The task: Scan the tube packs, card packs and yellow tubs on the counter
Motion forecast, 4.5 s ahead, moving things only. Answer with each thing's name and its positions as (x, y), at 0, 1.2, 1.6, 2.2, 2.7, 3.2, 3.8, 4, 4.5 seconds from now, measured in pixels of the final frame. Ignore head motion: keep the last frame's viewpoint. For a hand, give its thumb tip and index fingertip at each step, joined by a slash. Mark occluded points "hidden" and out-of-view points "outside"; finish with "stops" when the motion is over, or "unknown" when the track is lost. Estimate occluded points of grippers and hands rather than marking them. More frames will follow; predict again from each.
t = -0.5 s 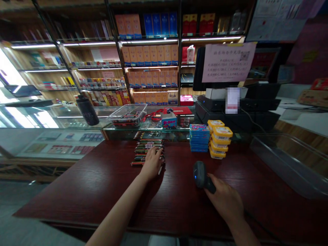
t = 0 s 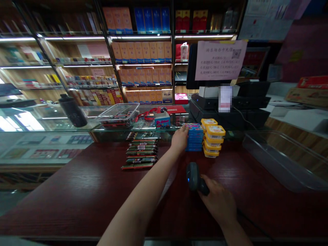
blue card pack: (194, 127) (192, 128) (176, 131) (169, 149) (171, 150) (170, 150) (172, 146) (173, 145) (167, 147)
left hand: (187, 136)/(189, 127) (186, 133)/(188, 132) (175, 135)/(174, 137) (173, 156)/(169, 153) (175, 156)/(172, 153) (174, 157)/(171, 154) (168, 152)/(169, 151) (169, 151)/(171, 151) (179, 154)/(179, 148)
right hand: (201, 187)/(200, 178) (202, 186)/(200, 176) (201, 187)/(200, 176) (197, 190)/(198, 180) (196, 190)/(197, 182) (197, 187)/(200, 179) (203, 185)/(202, 173) stops

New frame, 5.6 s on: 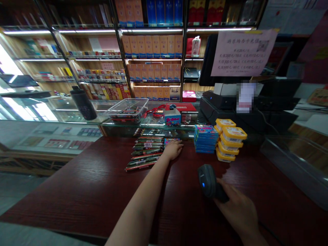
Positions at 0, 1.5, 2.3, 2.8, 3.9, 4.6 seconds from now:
black barcode scanner: (209, 182) (208, 183) (207, 182) (206, 181) (216, 181) (218, 183)
blue card pack: (206, 130) (206, 130) (206, 130) (205, 130) (179, 151) (183, 153)
dark tube pack: (141, 166) (136, 171) (134, 168) stops
left hand: (182, 149)/(185, 146) (144, 173)/(147, 155) (194, 144)/(197, 136) (196, 136)/(200, 133) (184, 159)/(179, 152) (188, 162)/(184, 155)
right hand: (217, 192)/(215, 181) (217, 193)/(216, 181) (217, 193)/(214, 180) (216, 192)/(213, 179) (216, 196)/(216, 184) (220, 199)/(219, 185)

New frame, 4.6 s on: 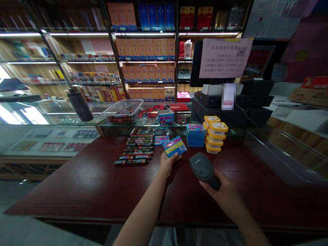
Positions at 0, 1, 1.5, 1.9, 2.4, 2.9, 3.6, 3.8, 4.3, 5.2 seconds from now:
black barcode scanner: (203, 169) (197, 169) (198, 170) (198, 171) (198, 169) (195, 169) (195, 169) (195, 169) (199, 167) (198, 168)
blue card pack: (175, 147) (167, 141) (165, 139) (162, 139) stops
blue card pack: (196, 128) (196, 128) (196, 128) (196, 128) (196, 128) (196, 128) (197, 129) (187, 130) (171, 143) (173, 143)
left hand: (179, 154)/(176, 149) (167, 145)/(167, 144) (162, 143)/(163, 144) (169, 144)/(172, 141) (167, 143)/(172, 140) (193, 133)/(197, 127) (194, 134)/(194, 135) (189, 132)/(190, 132) (176, 149)/(172, 146) (177, 150)/(174, 146)

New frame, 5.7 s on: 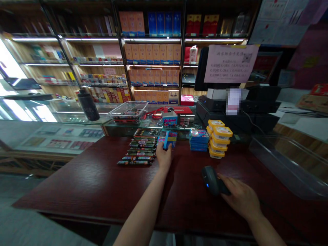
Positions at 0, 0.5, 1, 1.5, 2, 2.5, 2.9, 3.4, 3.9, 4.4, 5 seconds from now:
black barcode scanner: (212, 181) (215, 179) (215, 177) (215, 175) (216, 175) (213, 177) (213, 174) (212, 174) (219, 189) stops
blue card pack: (199, 133) (199, 133) (199, 133) (199, 133) (197, 134) (181, 146) (181, 147) (181, 148) (180, 148) (171, 139) (166, 137)
left hand: (170, 144)/(169, 146) (170, 145)/(170, 144) (173, 144)/(167, 142) (201, 140)/(206, 132) (195, 140)/(197, 139) (183, 153)/(180, 151) (184, 155)/(180, 151) (184, 155)/(180, 151) (181, 153)/(178, 151) (169, 141)/(171, 141) (167, 143)/(168, 139)
right hand: (225, 188)/(219, 176) (227, 188)/(221, 175) (225, 186)/(221, 174) (226, 185)/(221, 173) (227, 184)/(222, 173) (224, 187)/(219, 175) (211, 185)/(211, 178) (211, 187)/(211, 178) (235, 196)/(224, 182) (234, 195)/(224, 182) (233, 194)/(225, 181)

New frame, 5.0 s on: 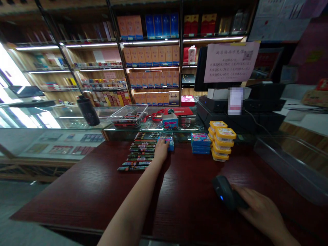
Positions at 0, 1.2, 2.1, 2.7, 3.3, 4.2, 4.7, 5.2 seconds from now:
black barcode scanner: (225, 193) (225, 190) (210, 178) (211, 181) (217, 184) stops
blue card pack: (200, 137) (198, 138) (178, 151) (178, 151) (173, 138) (167, 139) (163, 139) (163, 139)
left hand: (168, 146)/(170, 143) (192, 145)/(194, 145) (180, 159)/(177, 155) (181, 158)/(178, 155) (169, 144)/(169, 141) (167, 143)/(167, 142) (198, 151)/(204, 144) (197, 146)/(197, 147)
right hand: (240, 200)/(230, 186) (241, 199)/(230, 186) (208, 193)/(209, 182) (214, 195)/(213, 185) (229, 193)/(224, 182) stops

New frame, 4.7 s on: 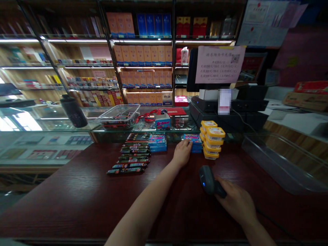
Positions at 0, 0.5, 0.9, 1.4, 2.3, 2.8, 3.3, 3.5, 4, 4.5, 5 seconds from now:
blue card pack: (192, 138) (190, 140) (175, 144) (165, 150) (168, 151) (161, 141) (157, 138) stops
blue card pack: hidden hidden (192, 140) (192, 140) (192, 140) (192, 140) (192, 140) (192, 140) (192, 140) (190, 141) (178, 147)
left hand: (190, 151)/(195, 143) (189, 146)/(189, 147) (171, 149)/(170, 148) (172, 158)/(166, 153) (172, 157)/(167, 154) (162, 145)/(160, 147) (158, 145)/(159, 145) (159, 143)/(159, 145) (183, 152)/(187, 147) (188, 149)/(191, 148) (175, 150)/(177, 148)
right hand: (219, 190)/(214, 179) (219, 189)/(214, 179) (220, 190)/(215, 180) (207, 189)/(209, 180) (208, 190)/(207, 179) (214, 190)/(212, 179) stops

